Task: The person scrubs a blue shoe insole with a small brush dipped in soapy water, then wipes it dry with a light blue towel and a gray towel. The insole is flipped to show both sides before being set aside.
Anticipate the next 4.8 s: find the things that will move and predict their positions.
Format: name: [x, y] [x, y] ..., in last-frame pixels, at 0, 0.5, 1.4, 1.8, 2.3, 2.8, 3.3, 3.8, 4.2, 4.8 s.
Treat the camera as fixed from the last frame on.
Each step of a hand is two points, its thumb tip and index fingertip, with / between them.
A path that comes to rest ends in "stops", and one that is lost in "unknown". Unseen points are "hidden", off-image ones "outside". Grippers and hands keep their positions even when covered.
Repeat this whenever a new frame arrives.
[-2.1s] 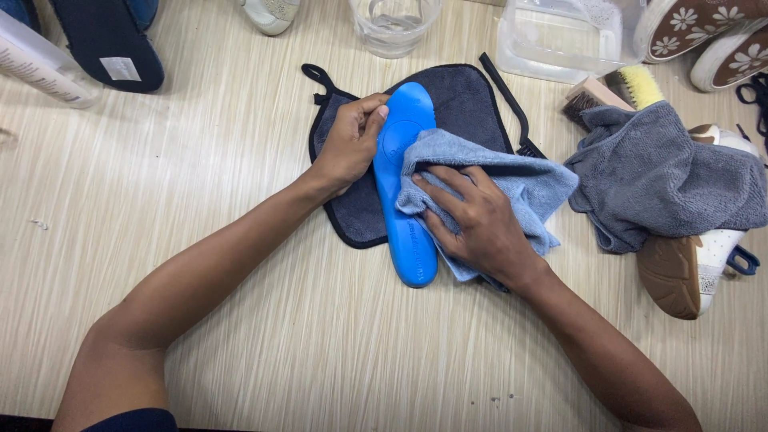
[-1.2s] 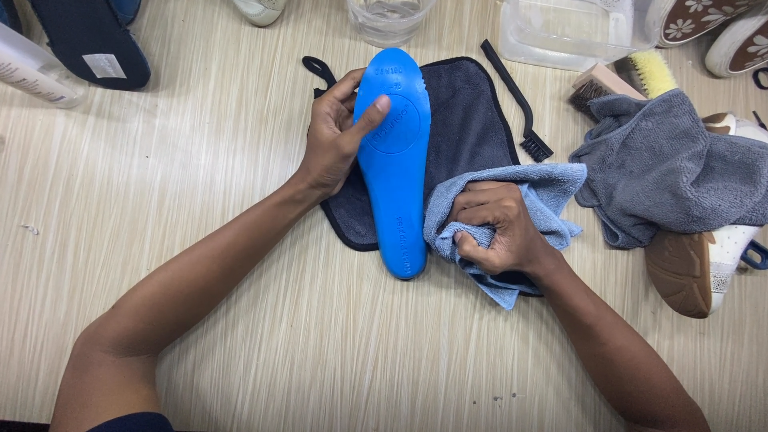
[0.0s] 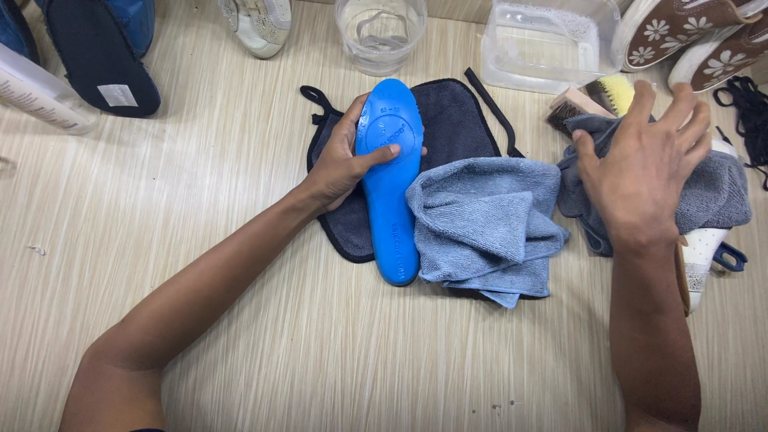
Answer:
blue insole with gray top: [390, 180] [392, 179] [388, 210] [393, 225] [400, 203] [395, 182] [399, 192] [401, 188] [403, 187] [410, 172]
gray towel: [690, 192] [570, 143] [503, 140] [498, 159] [511, 198] [486, 191] [490, 206] [476, 200] [477, 195] [483, 183]
left hand: [398, 147]/[385, 92] [404, 142]/[403, 92] [380, 139]/[389, 130] [390, 123]/[409, 123] [393, 125]/[417, 118] [379, 110]/[400, 101] [384, 116]/[405, 106] [380, 117]/[401, 104] [372, 106]/[397, 107] [362, 107]/[443, 135]
right hand: [581, 134]/[640, 89] [627, 102]/[602, 94] [403, 157]/[395, 143] [417, 206]/[391, 189] [428, 255]/[393, 247] [401, 232]/[366, 208] [384, 305]/[377, 271] [396, 299]/[413, 298] [403, 258]/[423, 263] [380, 233]/[380, 207]

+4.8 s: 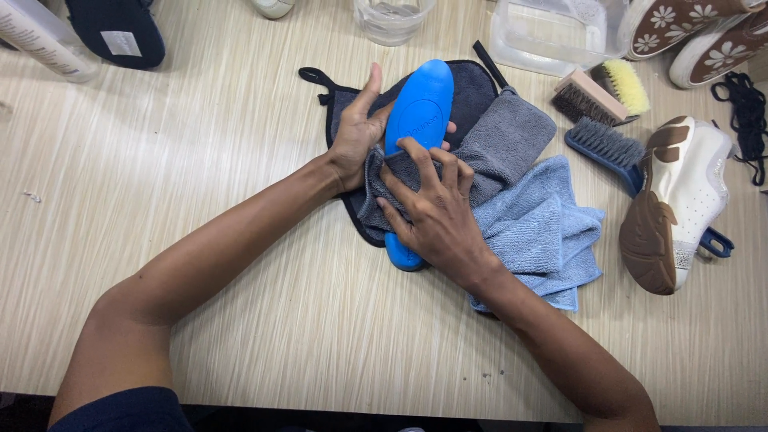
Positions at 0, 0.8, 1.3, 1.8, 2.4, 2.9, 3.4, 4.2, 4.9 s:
blue insole with gray top: [415, 138] [403, 199] [404, 176] [377, 148] [380, 147] [375, 140] [413, 121] [428, 123] [419, 107]
gray towel: [486, 154] [483, 135] [464, 116] [473, 138] [490, 158] [498, 160] [511, 149] [518, 150] [519, 146]
left hand: [372, 65]/[450, 104] [412, 60]/[449, 107] [407, 85]/[446, 103] [351, 59]/[414, 62] [346, 63]/[404, 60] [303, 60]/[336, 64] [356, 66]/[341, 69] [371, 67]/[369, 60] [353, 63]/[358, 68]
right hand: [381, 200]/[382, 174] [408, 158]/[399, 138] [442, 119]/[430, 89] [394, 174]/[384, 136] [421, 238]/[422, 229] [518, 172]/[522, 148] [485, 170]/[492, 200] [511, 174]/[505, 168] [466, 156]/[445, 124]

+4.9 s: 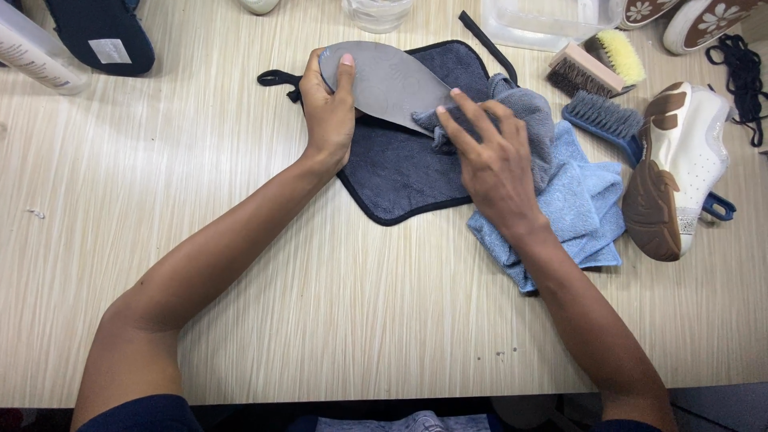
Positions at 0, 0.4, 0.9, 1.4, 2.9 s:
blue insole with gray top: [414, 94] [417, 96] [405, 40] [432, 23] outside
gray towel: [518, 124] [515, 117] [543, 149] stops
left hand: [345, 55]/[350, 59] [332, 52]/[340, 54] [311, 38]/[312, 38] [370, 56]/[370, 41] [232, 22]/[224, 25]
right hand: [465, 139]/[443, 108] [503, 142]/[491, 124] [448, 63]/[438, 73] [486, 32]/[477, 28] [482, 55]/[473, 44]

